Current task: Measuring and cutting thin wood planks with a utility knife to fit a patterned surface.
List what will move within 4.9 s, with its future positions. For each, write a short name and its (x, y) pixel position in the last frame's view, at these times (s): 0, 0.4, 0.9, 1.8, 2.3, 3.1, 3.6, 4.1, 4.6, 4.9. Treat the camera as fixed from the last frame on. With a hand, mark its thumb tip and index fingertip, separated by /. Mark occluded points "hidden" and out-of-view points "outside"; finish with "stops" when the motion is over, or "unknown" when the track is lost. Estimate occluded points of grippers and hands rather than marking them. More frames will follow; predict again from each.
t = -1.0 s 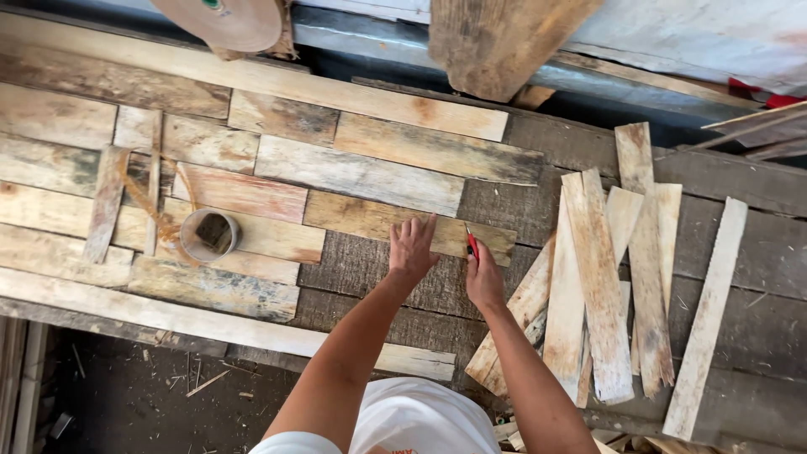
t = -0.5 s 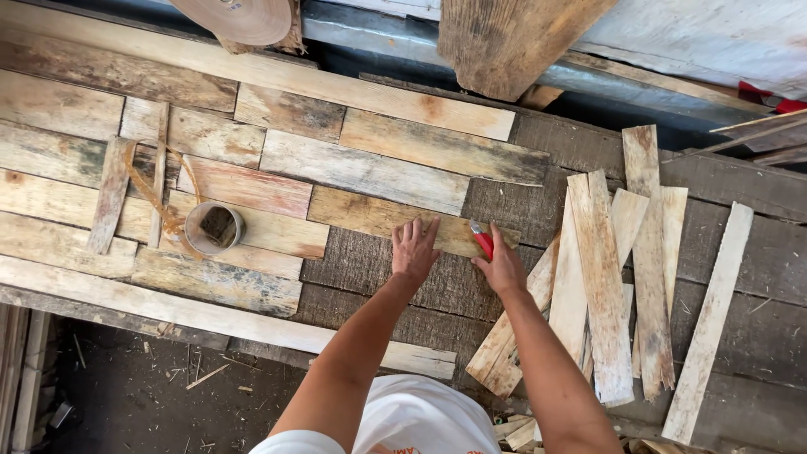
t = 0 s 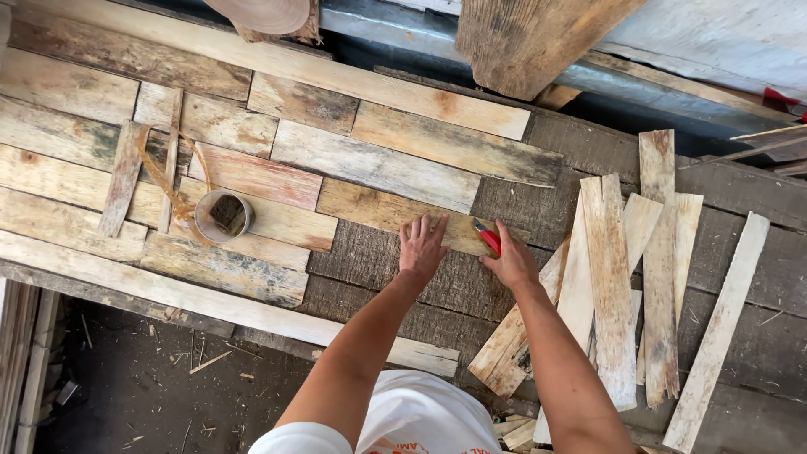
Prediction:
red utility knife: (488, 238) (491, 240) (484, 275) (481, 276) (475, 278) (474, 289) (468, 281) (373, 261) (345, 260) (324, 244)
left hand: (448, 250)/(445, 213) (447, 252)/(444, 213) (438, 290)/(434, 254) (419, 305)/(423, 274) (416, 310)/(417, 276) (421, 314)/(418, 284) (384, 303)/(386, 279) (293, 254)/(301, 226) stops
right hand: (480, 261)/(500, 218) (477, 260)/(509, 216) (483, 287)/(493, 263) (477, 287)/(488, 273) (473, 294)/(489, 273) (475, 305)/(488, 283) (466, 296)/(477, 283) (363, 270)/(372, 268) (337, 270)/(348, 258) (320, 260)/(338, 233)

